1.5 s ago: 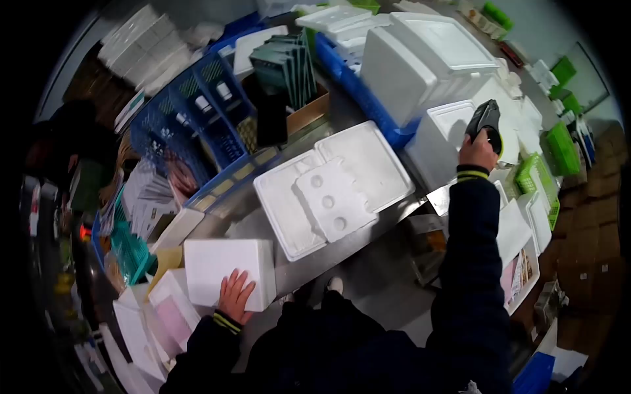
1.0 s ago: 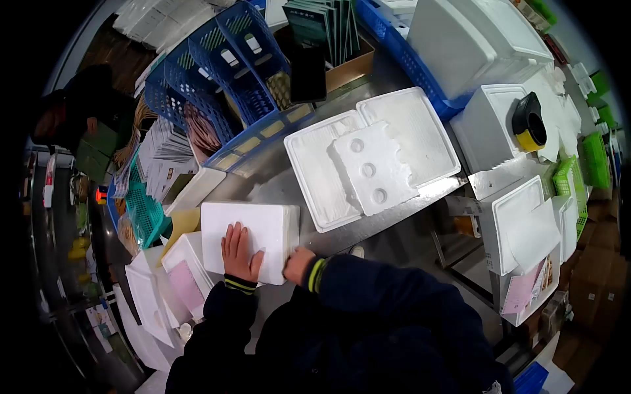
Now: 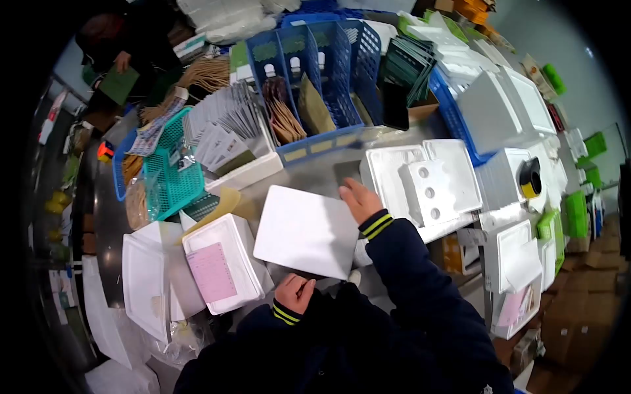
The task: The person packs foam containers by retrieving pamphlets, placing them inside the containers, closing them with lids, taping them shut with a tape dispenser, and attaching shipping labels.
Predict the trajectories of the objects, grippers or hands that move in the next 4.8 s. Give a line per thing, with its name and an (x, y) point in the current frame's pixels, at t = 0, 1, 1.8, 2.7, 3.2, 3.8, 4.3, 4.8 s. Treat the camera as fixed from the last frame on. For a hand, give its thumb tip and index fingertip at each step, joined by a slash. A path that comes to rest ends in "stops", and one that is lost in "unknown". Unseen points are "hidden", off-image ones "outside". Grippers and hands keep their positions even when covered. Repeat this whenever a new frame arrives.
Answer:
white lidded foam box: (307, 231) (310, 230) (317, 231) (306, 211) (312, 231) (311, 221) stops
pink paper form: (212, 273) (212, 273) (212, 273) (212, 273) (212, 273) (212, 273) (204, 273) (224, 267)
white shipping label with yellow backing: (225, 205) (225, 205) (225, 205) (225, 205) (225, 205) (225, 205) (213, 222) (233, 272)
left hand: (313, 285)/(306, 283) (276, 222)/(263, 216) (286, 247)/(272, 250) (274, 214)/(264, 214) (298, 271)/(277, 254) (271, 291)/(260, 269) (213, 291)/(209, 284) (174, 271)/(194, 269)
right hand: (343, 188)/(344, 185) (356, 266)/(367, 259) (351, 252)/(344, 248) (333, 218)/(356, 195) (353, 277)/(357, 256) (374, 254)/(369, 244) (216, 213)/(204, 209) (247, 293)/(232, 289)

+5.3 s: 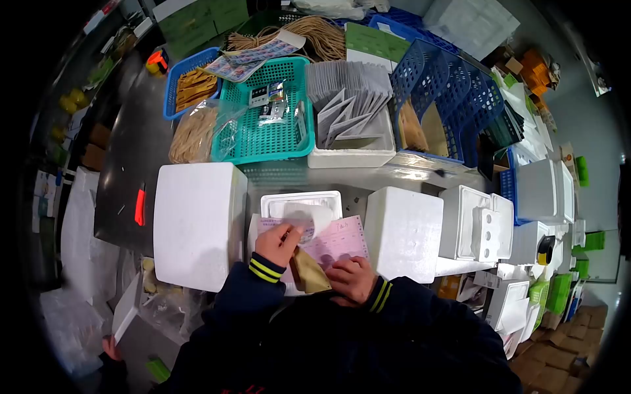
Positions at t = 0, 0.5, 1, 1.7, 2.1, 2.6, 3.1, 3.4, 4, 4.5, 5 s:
pink paper form: (330, 246) (344, 206) (438, 267) (467, 276) (464, 270) (441, 267) (350, 226) (324, 242) stops
white shipping label with yellow backing: (309, 268) (351, 271) (405, 305) (426, 319) (424, 312) (408, 303) (401, 284) (403, 286) (395, 300) (396, 318) (393, 322)
white barcode label stub: hidden hidden hidden hidden hidden hidden (316, 245) (280, 232) stops
left hand: (300, 233)/(296, 233) (351, 267)/(370, 243) (435, 305)/(453, 280) (453, 324)/(462, 312) (454, 315)/(456, 301) (440, 291)/(435, 285) (299, 218)/(300, 215) (255, 217)/(242, 195) (433, 293)/(431, 285) (432, 312)/(431, 305) (428, 319)/(428, 309)
right hand: (335, 297)/(331, 281) (383, 274)/(385, 257) (457, 310)/(459, 302) (478, 325)/(478, 320) (474, 322)/(476, 313) (451, 311)/(448, 302) (443, 290)/(442, 281) (449, 287)/(453, 278) (445, 301)/(443, 289) (452, 312)/(450, 308) (446, 316)/(445, 313)

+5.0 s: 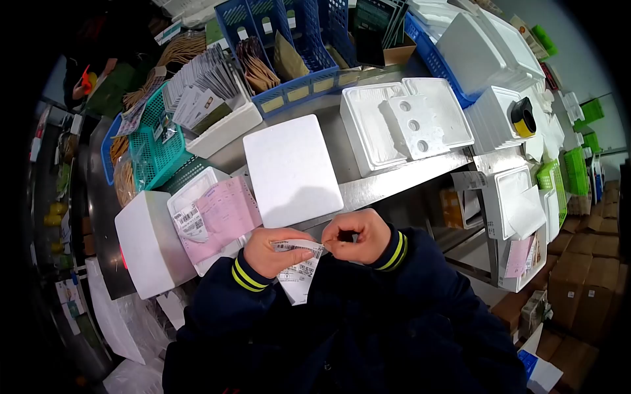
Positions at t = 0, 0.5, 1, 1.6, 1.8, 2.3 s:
white shipping label with yellow backing: (299, 270) (296, 282) (292, 241) (289, 242) (288, 242) (275, 249)
left hand: (308, 256)/(310, 244) (292, 266)/(291, 262) (283, 227)/(275, 227) (286, 225)/(268, 218) (277, 226)/(266, 218) (245, 238)/(255, 234)
right hand: (332, 246)/(327, 243) (335, 216)/(334, 207) (324, 199)/(325, 183) (324, 198)/(324, 183) (324, 198)/(326, 176) (327, 196)/(331, 173)

